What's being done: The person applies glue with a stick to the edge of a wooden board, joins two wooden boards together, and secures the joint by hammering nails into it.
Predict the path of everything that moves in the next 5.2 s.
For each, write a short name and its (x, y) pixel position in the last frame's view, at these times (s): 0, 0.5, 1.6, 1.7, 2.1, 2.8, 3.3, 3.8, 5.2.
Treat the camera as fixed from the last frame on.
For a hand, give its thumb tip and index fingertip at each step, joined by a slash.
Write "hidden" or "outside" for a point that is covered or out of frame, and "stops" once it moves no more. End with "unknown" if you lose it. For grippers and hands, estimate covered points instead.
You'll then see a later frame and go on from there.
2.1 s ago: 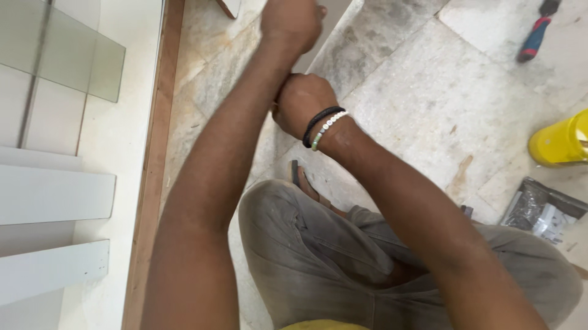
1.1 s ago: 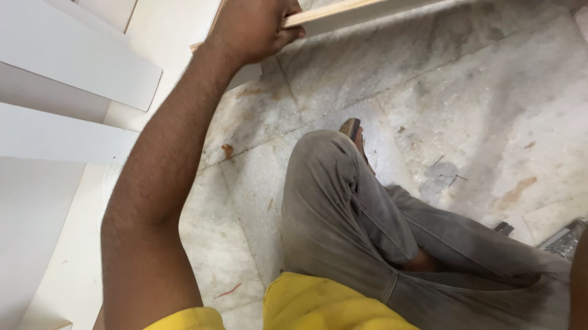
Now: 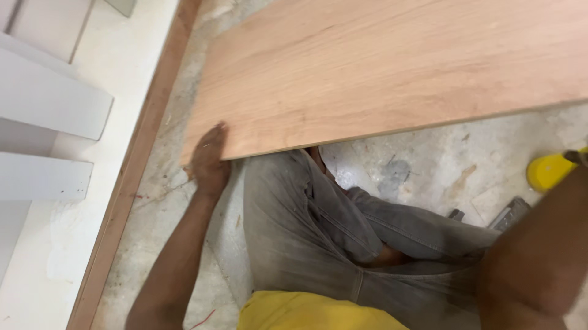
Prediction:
large plywood panel: (413, 62) (535, 42) outside outside (562, 165) (498, 147) (433, 116) (513, 105) (400, 43)
left hand: (223, 144)/(226, 124) (420, 79)/(432, 25) (436, 57)/(442, 30) (425, 57)/(434, 25) (377, 35)/outside (332, 197)/(344, 192) (284, 154)/(294, 153) (322, 86)/(361, 93) (356, 138)/(349, 143)
right hand: outside outside outside outside outside (534, 274)/(544, 219) (510, 264)/(492, 225) (585, 240)/(563, 199) (469, 95)/(509, 80)

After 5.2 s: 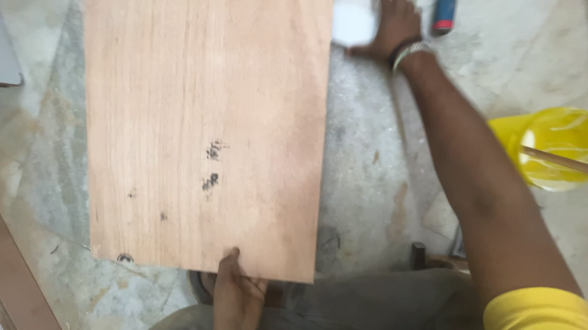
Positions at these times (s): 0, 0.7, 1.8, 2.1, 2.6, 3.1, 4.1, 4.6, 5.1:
large plywood panel: (210, 87) (256, 139) (273, 166) (257, 178) (259, 188) (302, 182) (284, 188) (285, 180) (276, 171)
narrow plywood strip: (353, 23) hidden (401, 192) (383, 210) (384, 203) (401, 203) hidden hidden hidden
left hand: (234, 251)/(241, 240) (304, 214)/(322, 208) (326, 200)/(338, 192) (307, 223)/(322, 219) (307, 227)/(321, 222) (330, 218)/(338, 211) (222, 223)/(195, 217) (223, 223)/(195, 216) (232, 220)/(205, 217)
right hand: (351, 52)/outside (367, 163)/(373, 155) (399, 176)/(398, 183) (373, 195)/(373, 206) (373, 186)/(375, 194) (372, 176)/(385, 171) (379, 169)/(391, 171) (391, 165)/(399, 171) (386, 173)/(402, 168)

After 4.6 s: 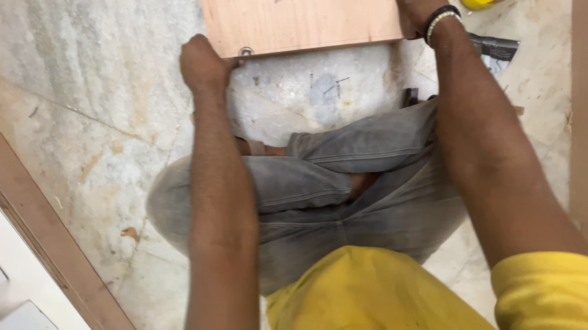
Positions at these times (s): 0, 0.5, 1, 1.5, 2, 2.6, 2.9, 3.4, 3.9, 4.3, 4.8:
large plywood panel: (301, 20) (293, 6) outside outside outside outside outside outside outside outside outside
narrow plywood strip: hidden hidden (326, 47) (327, 35) (325, 34) (326, 28) (327, 27) (325, 30) (325, 31) (327, 29) (321, 32)
left hand: (243, 64)/(214, 56) (254, 58)/(225, 55) (250, 65)/(217, 48) (249, 49)/(216, 33) (251, 50)/(224, 47) (246, 46)/(226, 49) (247, 46)/(227, 51) (236, 45)/(219, 33) (230, 42)/(224, 41) (234, 44)/(218, 30) (225, 46)/(211, 29)
right hand: (402, 4)/(409, 14) (397, 13)/(412, 8) (402, 8)/(414, 6) outside/(422, 1) outside/(421, 0) (411, 1)/(425, 3) (413, 13)/(429, 0) (422, 11)/(424, 5) (416, 4)/(416, 5) (412, 16)/(425, 7) outside

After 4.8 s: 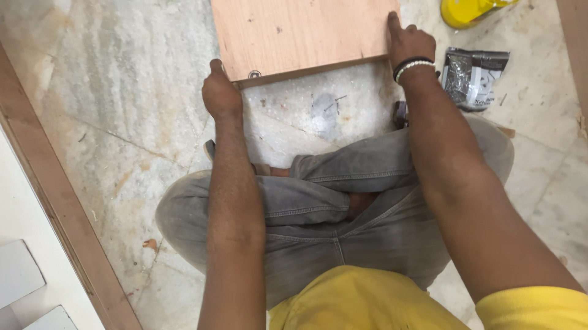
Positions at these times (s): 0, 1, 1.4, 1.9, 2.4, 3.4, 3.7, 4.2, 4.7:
large plywood panel: (303, 27) (309, 43) (308, 48) (313, 51) (308, 52) (310, 56) (311, 58) (316, 54) (310, 59)
left hand: (230, 81)/(219, 67) (237, 86)/(227, 83) (232, 85)/(219, 67) (234, 83)/(219, 67) (240, 88)/(230, 79) (239, 86)/(229, 85) (240, 85)/(230, 85) (243, 85)/(224, 72) (237, 82)/(221, 63)
right hand: (401, 37)/(396, 12) (394, 59)/(405, 52) (394, 47)/(402, 52) (396, 48)/(403, 52) (394, 45)/(396, 50) (395, 44)/(397, 50) (401, 49)/(406, 61) (388, 60)/(404, 51) (392, 54)/(404, 49)

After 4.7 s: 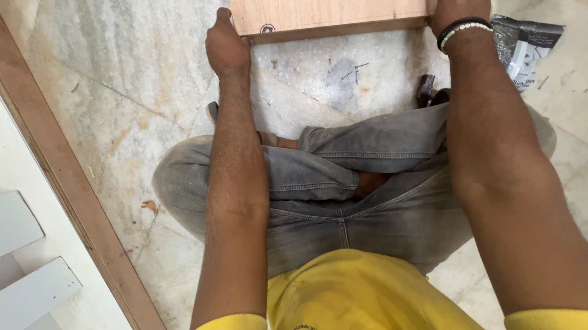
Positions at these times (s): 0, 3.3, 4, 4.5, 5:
large plywood panel: (331, 14) outside outside stops
narrow plywood strip: (338, 30) (328, 32) (338, 43) outside (366, 3)
left hand: (244, 38)/(227, 13) (240, 31)/(227, 39) (228, 3)/(232, 46) (299, 25)/(275, 3) (290, 25)/(285, 11)

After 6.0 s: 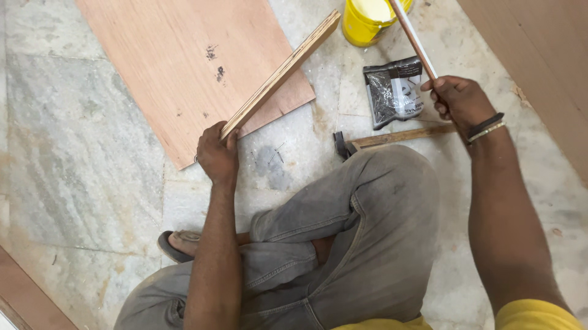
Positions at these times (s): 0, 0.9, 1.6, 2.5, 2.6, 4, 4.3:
narrow plywood strip: (279, 78) (276, 77) (242, 65) (201, 45) (198, 46) (198, 53) (199, 55)
wooden glue stick: (425, 62) (367, 68) (311, 64) (233, 56) (215, 70) (253, 69) (265, 57)
left hand: (236, 131)/(224, 123) (231, 129)/(218, 122) (193, 119)/(180, 113) (166, 112)/(150, 109) (165, 111)/(151, 109) (170, 112)/(155, 109) (171, 112)/(157, 109)
right hand: (434, 82)/(424, 90) (389, 98)/(381, 95) (353, 86)/(350, 88) (233, 54)/(236, 61) (240, 71)/(238, 69) (263, 70)/(262, 69) (276, 61)/(276, 57)

